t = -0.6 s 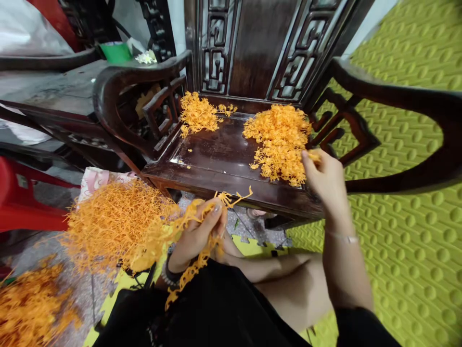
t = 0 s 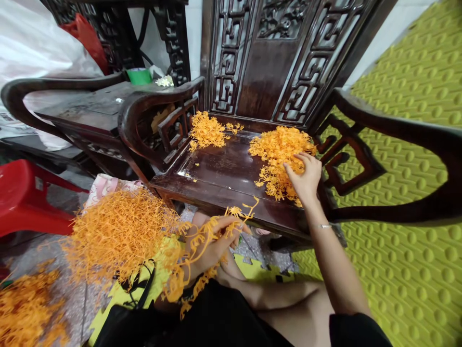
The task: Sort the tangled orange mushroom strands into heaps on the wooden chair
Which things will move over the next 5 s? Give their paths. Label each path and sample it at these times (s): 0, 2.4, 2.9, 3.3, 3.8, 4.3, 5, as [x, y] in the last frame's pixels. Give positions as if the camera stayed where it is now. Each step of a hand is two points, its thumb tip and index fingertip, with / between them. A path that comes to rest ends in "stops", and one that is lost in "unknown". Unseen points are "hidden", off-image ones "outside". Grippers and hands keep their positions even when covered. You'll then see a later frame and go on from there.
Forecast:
tangled orange branching strand bunch: [201, 247] [113, 254] [117, 281] [98, 220] [77, 220] [194, 238] [233, 246]
left hand: [239, 226]/[246, 236] [143, 208]/[147, 229] [138, 254]/[131, 272] [94, 218]/[81, 212] [56, 207]/[71, 208] [192, 220]/[201, 223] [242, 244]/[237, 254]
right hand: [286, 166]/[291, 157] [259, 170]/[264, 169] [197, 254]/[213, 268] unknown

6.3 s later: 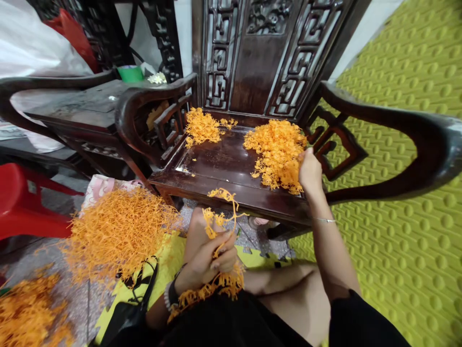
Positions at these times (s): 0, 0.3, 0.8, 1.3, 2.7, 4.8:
tangled orange branching strand bunch: [220, 249] [221, 237] [234, 256] [231, 257] [234, 269] [219, 244]
left hand: [232, 230]/[221, 250] [233, 229]/[221, 246] [241, 250]/[222, 256] [237, 245]/[222, 252] [249, 268]/[226, 272] unknown
right hand: [305, 150]/[294, 163] [278, 162]/[286, 160] [267, 188]/[263, 213] [255, 215]/[249, 193] [259, 200]/[253, 209] [221, 240]/[225, 235]

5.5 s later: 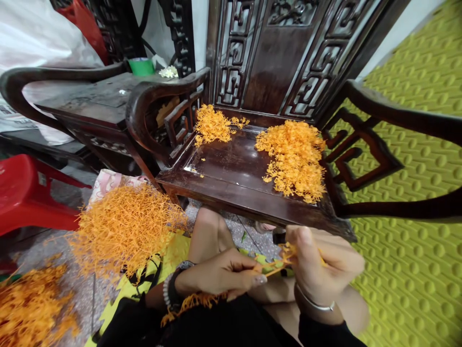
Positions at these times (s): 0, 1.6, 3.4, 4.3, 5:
tangled orange branching strand bunch: [242, 276] [226, 254] [231, 269] [242, 273] [238, 236]
left hand: [265, 277]/[242, 291] [250, 247]/[227, 254] [257, 267]/[231, 269] [264, 260]/[233, 264] [234, 189]/[240, 211]

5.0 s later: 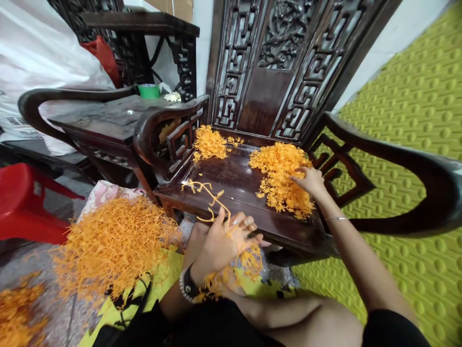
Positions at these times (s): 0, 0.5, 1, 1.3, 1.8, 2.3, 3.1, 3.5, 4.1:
tangled orange branching strand bunch: [230, 249] [233, 245] [253, 264] [257, 267] [245, 239] [245, 238] [262, 280] [237, 274] [237, 225]
left hand: [227, 203]/[232, 224] [219, 194]/[221, 208] [220, 205]/[254, 223] [263, 262]/[268, 255] [255, 246]/[253, 264] [248, 253]/[240, 267] [274, 276]/[256, 297] [248, 264]/[229, 288] [243, 221]/[235, 247]
right hand: [285, 171]/[296, 173] [268, 219]/[251, 212] [297, 239]/[271, 243] [295, 260]/[280, 249] [263, 234]/[268, 212] [242, 232]/[264, 209] [330, 230]/[312, 259] unknown

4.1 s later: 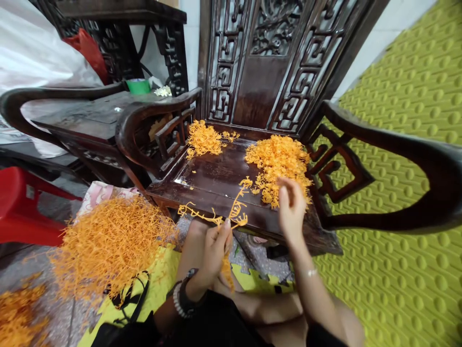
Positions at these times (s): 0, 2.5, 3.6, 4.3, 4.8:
tangled orange branching strand bunch: [227, 224] [207, 254] [211, 263] [267, 230] [255, 237]
left hand: [231, 220]/[225, 246] [213, 233]/[206, 257] [198, 204]/[212, 186] outside/[226, 326] [248, 295]/[234, 211]
right hand: [277, 188]/[277, 179] [360, 160]/[346, 188] [219, 267]/[226, 230] [299, 201]/[281, 212] [299, 200]/[261, 223]

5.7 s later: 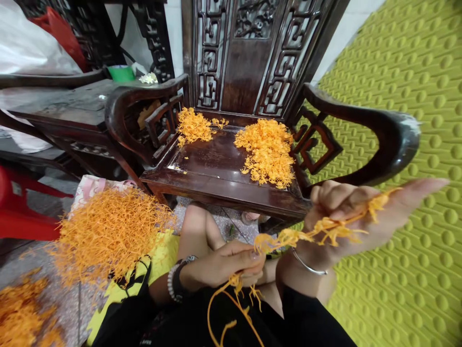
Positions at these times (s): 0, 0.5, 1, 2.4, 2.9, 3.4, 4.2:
tangled orange branching strand bunch: [267, 246] [259, 241] [214, 217] hidden hidden [215, 218] [232, 214]
left hand: [260, 251]/[242, 272] [251, 249]/[233, 272] [207, 216]/[198, 241] unknown
right hand: [423, 176]/[350, 201] [401, 168]/[373, 197] unknown

